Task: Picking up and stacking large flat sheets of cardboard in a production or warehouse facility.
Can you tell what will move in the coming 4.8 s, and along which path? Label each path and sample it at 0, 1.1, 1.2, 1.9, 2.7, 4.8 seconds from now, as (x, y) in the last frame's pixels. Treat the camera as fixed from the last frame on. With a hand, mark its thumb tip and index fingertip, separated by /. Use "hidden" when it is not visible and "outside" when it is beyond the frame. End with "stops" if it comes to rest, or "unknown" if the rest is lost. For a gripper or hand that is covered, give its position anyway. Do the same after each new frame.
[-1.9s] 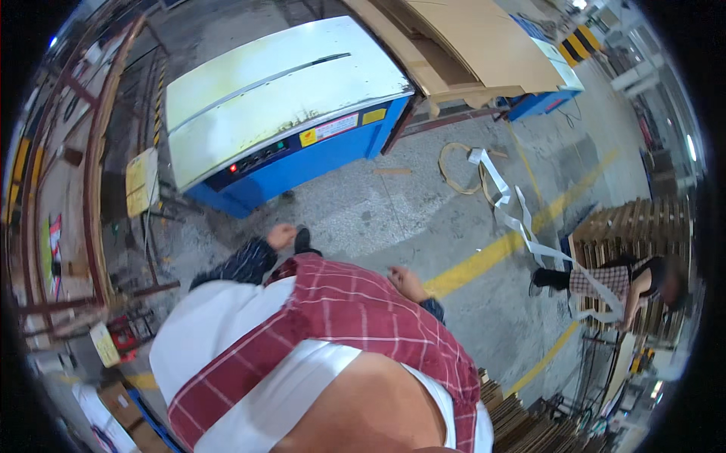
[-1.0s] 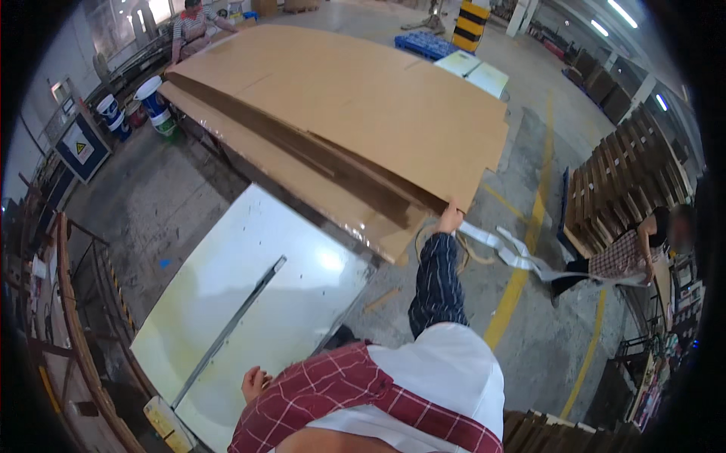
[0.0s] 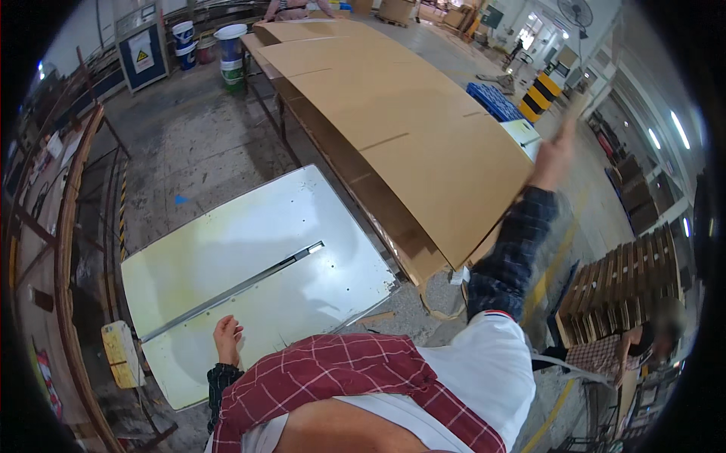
large slotted brown cardboard sheet: (425, 142) (385, 177) (388, 179) (253, 351) (220, 352) (246, 314)
left hand: (231, 321)/(231, 318) (209, 194)/(221, 190) (209, 195)/(219, 189) (64, 385)/(63, 376) (253, 406)/(258, 388) (316, 359)/(314, 341)
right hand: (550, 141)/(563, 124) (528, 310)/(524, 288) (532, 317)/(528, 296) (384, 349)/(370, 333) (291, 398)/(278, 387) (334, 354)/(320, 340)

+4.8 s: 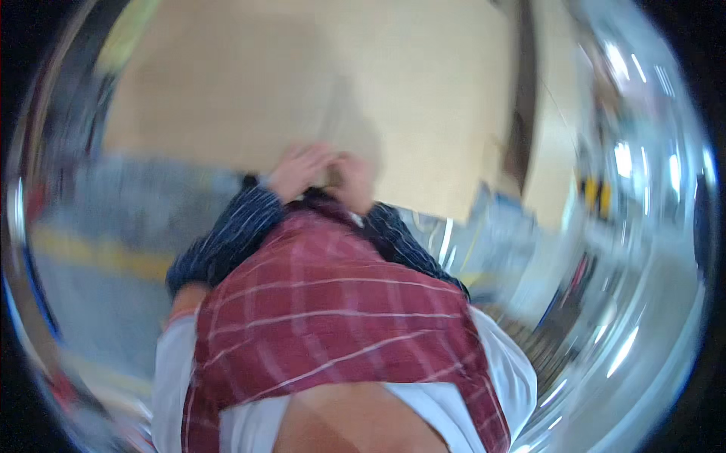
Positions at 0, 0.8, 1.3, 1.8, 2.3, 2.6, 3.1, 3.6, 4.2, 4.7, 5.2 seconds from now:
large slotted brown cardboard sheet: (323, 74) (315, 63) (304, 57) (311, 59) (293, 66) (295, 69) (281, 68) (242, 90) (238, 72) (263, 64) (277, 82)
large slotted brown cardboard sheet: (558, 102) (559, 195) (565, 147) (536, 131) (548, 78) (545, 96) stops
left hand: (314, 174)/(330, 156) (198, 194)/(206, 177) (232, 198)/(242, 179) (237, 202)/(247, 183) (216, 202)/(189, 194) (215, 199)/(215, 193) (108, 148)/(111, 141) (66, 146)/(69, 145) (86, 164)/(91, 166) (218, 207)/(201, 200) (192, 180)/(201, 170)
right hand: (333, 183)/(336, 160) (526, 210)/(526, 205) (522, 322)/(528, 327) (630, 231)/(644, 236) (479, 84)/(496, 77) (462, 113)/(465, 118) (414, 134)/(402, 131) (325, 218)/(313, 214) (369, 145)/(357, 151) (408, 125)/(425, 115) (398, 162)/(412, 150)

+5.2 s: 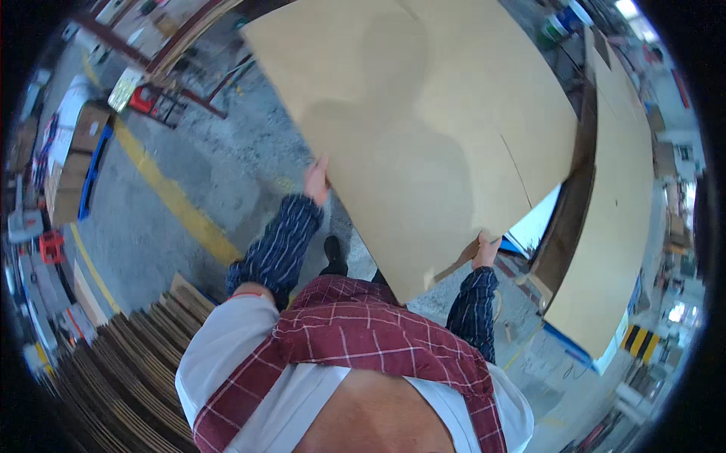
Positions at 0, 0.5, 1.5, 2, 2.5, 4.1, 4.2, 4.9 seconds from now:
large slotted brown cardboard sheet: (420, 125) (417, 120) (410, 137) (402, 147) (411, 141) (356, 123) stops
left hand: (325, 158)/(334, 158) (329, 73)/(327, 75) outside/(302, 3) (300, 9)/(291, 12) (296, 8)/(292, 4) (302, 160)/(323, 147) (301, 160)/(323, 148) (308, 164)/(329, 138)
right hand: (484, 233)/(498, 229) (540, 202)/(543, 202) (569, 187)/(565, 203) (562, 189)/(559, 197) (567, 191)/(563, 198) (329, 177)/(340, 154) (329, 177)/(340, 153) (319, 169)/(338, 142)

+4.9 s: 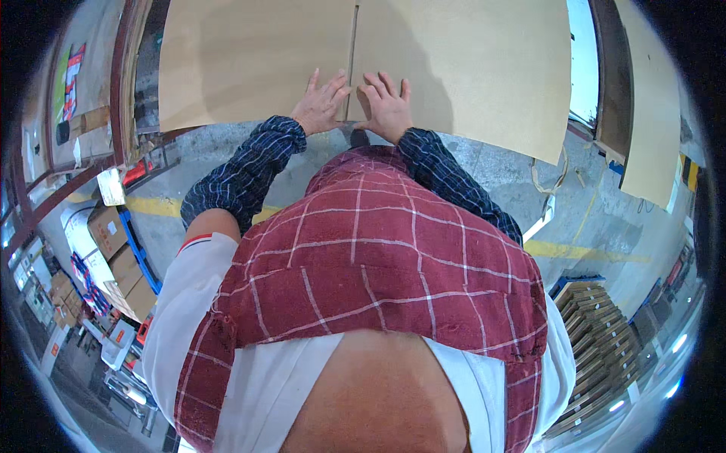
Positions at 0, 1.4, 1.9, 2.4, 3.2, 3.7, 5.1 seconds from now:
large slotted brown cardboard sheet: (363, 51) (433, 0) outside outside outside outside hidden
large slotted brown cardboard sheet: (655, 108) (655, 108) (618, 56) (623, 86) (582, 66) outside (394, 4)
left hand: (345, 123)/(351, 88) (372, 101)/(394, 84) (366, 104)/(366, 88) (473, 19)/(466, 6) unknown
right hand: (360, 123)/(363, 87) (510, 118)/(509, 116) (622, 164)/(619, 159) (607, 277)/(608, 273) (559, 304)/(561, 298) (582, 170)/(583, 162) (500, 141)/(495, 138)

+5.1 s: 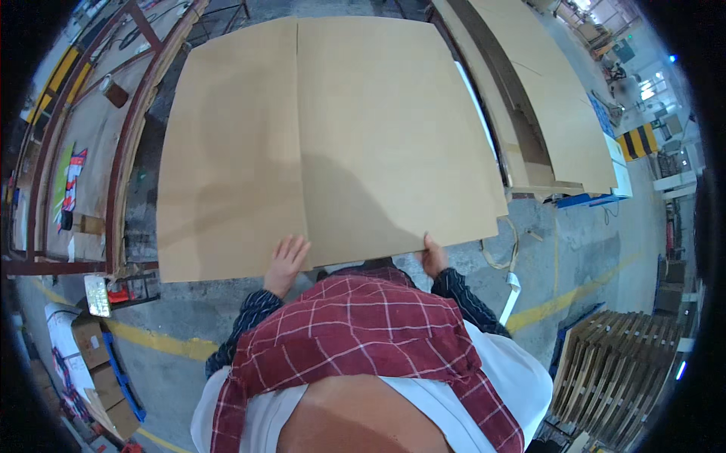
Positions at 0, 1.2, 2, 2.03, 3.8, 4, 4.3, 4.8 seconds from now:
large slotted brown cardboard sheet: (323, 147) (328, 181) (303, 195) (302, 206) (331, 146) (349, 131) (342, 138) (352, 152)
left hand: (295, 264)/(306, 245) (213, 263)/(217, 260) (218, 314)/(220, 314) (220, 307)/(222, 308) (241, 232)/(242, 227) (319, 211)/(312, 206) (320, 229)/(314, 228) (319, 250)/(314, 229)
right hand: (424, 239)/(420, 238) (455, 201)/(449, 207) (324, 73)/(316, 68) (329, 76)/(322, 66) (464, 154)/(466, 155) (490, 148)/(489, 153) (490, 165)/(487, 169) (461, 184)/(460, 173)

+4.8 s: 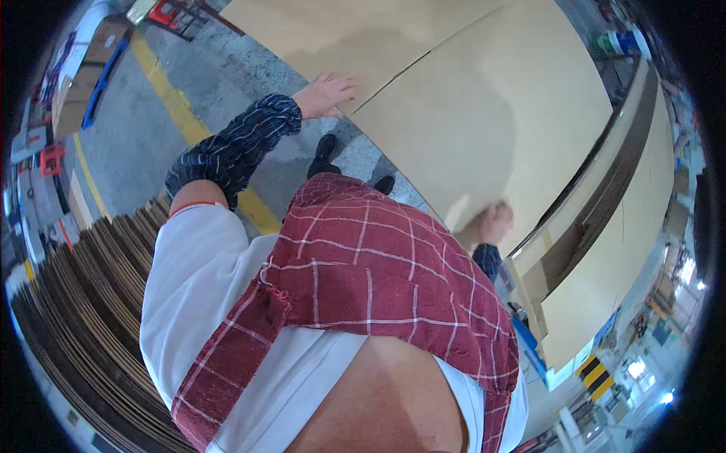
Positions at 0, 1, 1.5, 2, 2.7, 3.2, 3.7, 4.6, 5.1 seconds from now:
large slotted brown cardboard sheet: (454, 85) (505, 88) stops
large slotted brown cardboard sheet: (624, 238) (624, 238) (604, 307) (617, 301) (593, 262) (591, 263) (588, 266) (587, 276) (592, 271)
left hand: (341, 110)/(357, 92) (315, 82)/(330, 71) (414, 26)/(427, 15) (414, 19)/(421, 13) (378, 58)/(386, 50) (407, 85)/(412, 80) (438, 97)/(443, 95) (439, 104)/(440, 103) (446, 111)/(446, 112)
right hand: (489, 210)/(498, 204) (511, 281)/(506, 279) (561, 296)/(559, 295) (480, 423)/(478, 426) (577, 202)/(590, 211) (566, 201)/(577, 203) (549, 212)/(562, 209) (545, 216)/(558, 214) (542, 212)/(556, 212)

